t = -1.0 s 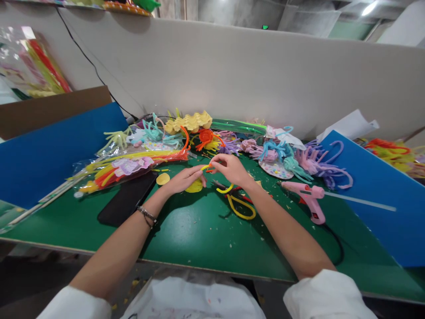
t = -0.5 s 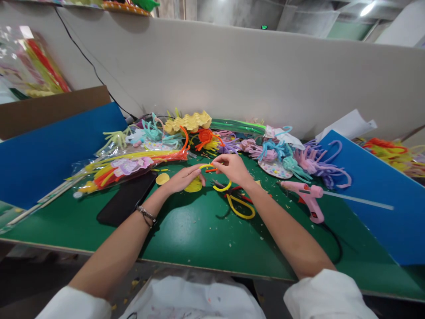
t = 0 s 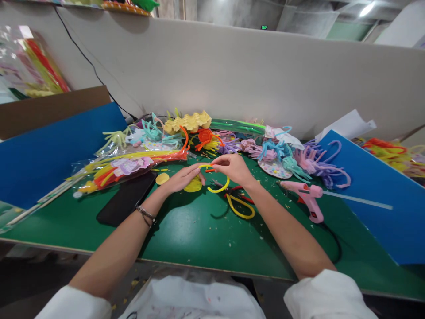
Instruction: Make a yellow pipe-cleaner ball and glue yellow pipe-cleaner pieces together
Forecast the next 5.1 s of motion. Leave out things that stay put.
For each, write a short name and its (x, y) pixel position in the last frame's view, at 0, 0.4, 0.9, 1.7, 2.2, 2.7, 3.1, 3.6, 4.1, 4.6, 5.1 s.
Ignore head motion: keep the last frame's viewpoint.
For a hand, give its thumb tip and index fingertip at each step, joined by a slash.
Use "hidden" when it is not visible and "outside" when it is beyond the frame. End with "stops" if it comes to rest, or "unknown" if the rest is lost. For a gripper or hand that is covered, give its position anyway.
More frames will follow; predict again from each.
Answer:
left hand: (202, 169)/(210, 166) (202, 170)/(209, 167) (199, 166)/(208, 166) (210, 165)/(211, 167) (218, 164)/(218, 167) (219, 161)/(217, 166) (218, 159)/(213, 164) (218, 163)/(215, 168) (219, 156)/(214, 162) (213, 153)/(211, 160) (222, 164)/(219, 169)
right hand: (213, 168)/(209, 168) (218, 165)/(212, 166) (218, 163)/(212, 164) (214, 162)/(210, 164) (219, 160)/(216, 163) (219, 160)/(216, 163) (223, 162)/(217, 160) (224, 159)/(221, 162) (219, 157)/(219, 160) (220, 167)/(215, 168) (226, 156)/(224, 160)

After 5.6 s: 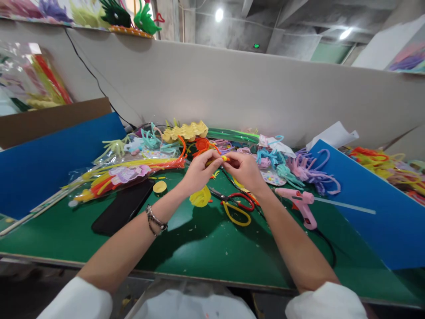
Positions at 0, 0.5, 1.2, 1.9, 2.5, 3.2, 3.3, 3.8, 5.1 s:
yellow pipe-cleaner ball with long stem: (201, 196) (198, 188) (207, 192) (209, 193) (206, 192) (203, 193) (209, 190) (200, 198) (210, 195)
left hand: (222, 160)/(220, 166) (218, 148)/(215, 156) (232, 164)/(229, 170) (226, 152)/(224, 160) (222, 153)/(220, 160) (227, 158)/(224, 164) (227, 159)/(226, 165) (228, 165)/(227, 171) (226, 150)/(223, 160)
right hand: (221, 165)/(220, 167) (225, 162)/(222, 166) (236, 153)/(236, 158) (228, 162)/(228, 167) (228, 162)/(224, 166) (228, 161)/(225, 158) (227, 161)/(227, 161) (228, 160)/(239, 166) (230, 160)/(227, 164)

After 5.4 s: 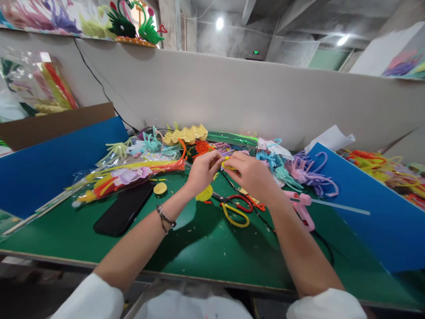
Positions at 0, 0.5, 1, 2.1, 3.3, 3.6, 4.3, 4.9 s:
yellow pipe-cleaner ball with long stem: (205, 193) (203, 203) (202, 203) (200, 194) (206, 196) (202, 197) (200, 206) (201, 198)
left hand: (224, 158)/(220, 166) (224, 165)/(221, 169) (225, 165)/(223, 171) (221, 167)/(223, 171) (219, 162)/(217, 172) (218, 169)/(214, 170) (217, 161)/(213, 172) (217, 166)/(219, 168)

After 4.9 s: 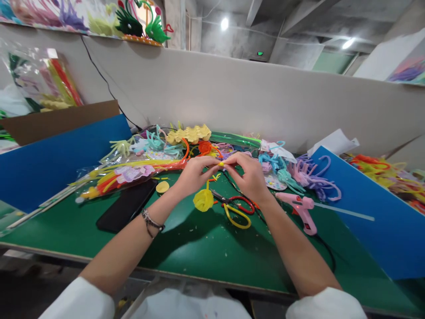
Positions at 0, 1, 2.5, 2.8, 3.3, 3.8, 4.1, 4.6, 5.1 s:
yellow pipe-cleaner ball with long stem: (204, 198) (207, 197) (214, 198) (200, 198) (205, 210) (211, 208) (200, 195) (202, 201) (199, 200)
left hand: (221, 167)/(223, 169) (223, 177)/(222, 177) (222, 168)/(225, 162) (225, 170)/(223, 176) (225, 176)/(221, 178) (227, 160)/(212, 177) (222, 169)/(218, 157) (225, 164)/(224, 175) (223, 173)/(223, 174)

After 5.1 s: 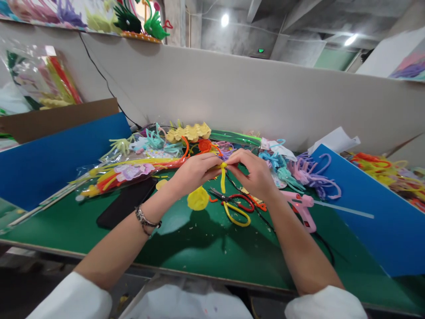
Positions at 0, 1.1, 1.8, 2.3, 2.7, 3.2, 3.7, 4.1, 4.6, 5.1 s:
yellow pipe-cleaner ball with long stem: (199, 198) (199, 197) (209, 205) (209, 203) (205, 196) (207, 183) (217, 191) (212, 191) (207, 183) (217, 185)
left hand: (223, 170)/(223, 172) (223, 170)/(227, 163) (222, 175)/(224, 175) (226, 173)/(221, 179) (229, 158)/(222, 173) (228, 165)/(228, 156) (231, 159)/(229, 170) (236, 157)/(232, 170) (234, 160)/(232, 166) (230, 154)/(226, 155)
right hand: (228, 165)/(227, 168) (229, 166)/(229, 168) (229, 167)/(230, 169) (227, 169)/(227, 172) (230, 167)/(227, 170) (231, 161)/(231, 164) (235, 159)/(233, 163) (238, 157)/(236, 161) (234, 158)/(232, 159) (227, 162)/(229, 166)

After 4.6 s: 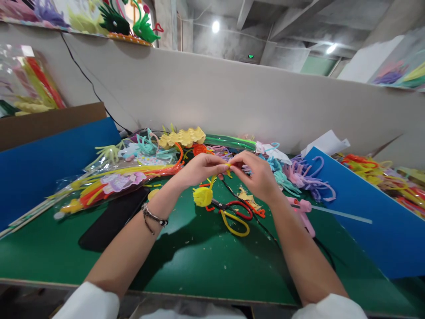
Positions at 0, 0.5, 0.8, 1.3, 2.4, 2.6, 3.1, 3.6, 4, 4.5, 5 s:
yellow pipe-cleaner ball with long stem: (203, 195) (214, 196) (211, 209) (209, 195) (213, 190) (199, 190) (206, 187) (209, 195) (205, 187) (206, 195) (218, 187)
scissors with red and yellow handles: (230, 212) (230, 212) (230, 212) (230, 212) (227, 211) (226, 211) (243, 175) (222, 172) (224, 173) (222, 172) hidden
left hand: (231, 169)/(229, 175) (227, 163)/(222, 163) (227, 164)/(220, 166) (232, 169)/(228, 168) (222, 150)/(218, 151) (218, 147)/(214, 146) (212, 139)/(208, 141) (215, 143)/(210, 145) (218, 145)/(214, 149) (217, 145)/(213, 149) (217, 150)/(215, 152)
right hand: (231, 167)/(229, 168) (224, 171)/(226, 175) (222, 174)/(224, 182) (233, 171)/(237, 184) (239, 220)/(234, 216) (239, 219)/(234, 214) (229, 178)/(234, 183) (210, 176)/(214, 177) (212, 177)/(218, 181) (212, 173)/(217, 181) unknown

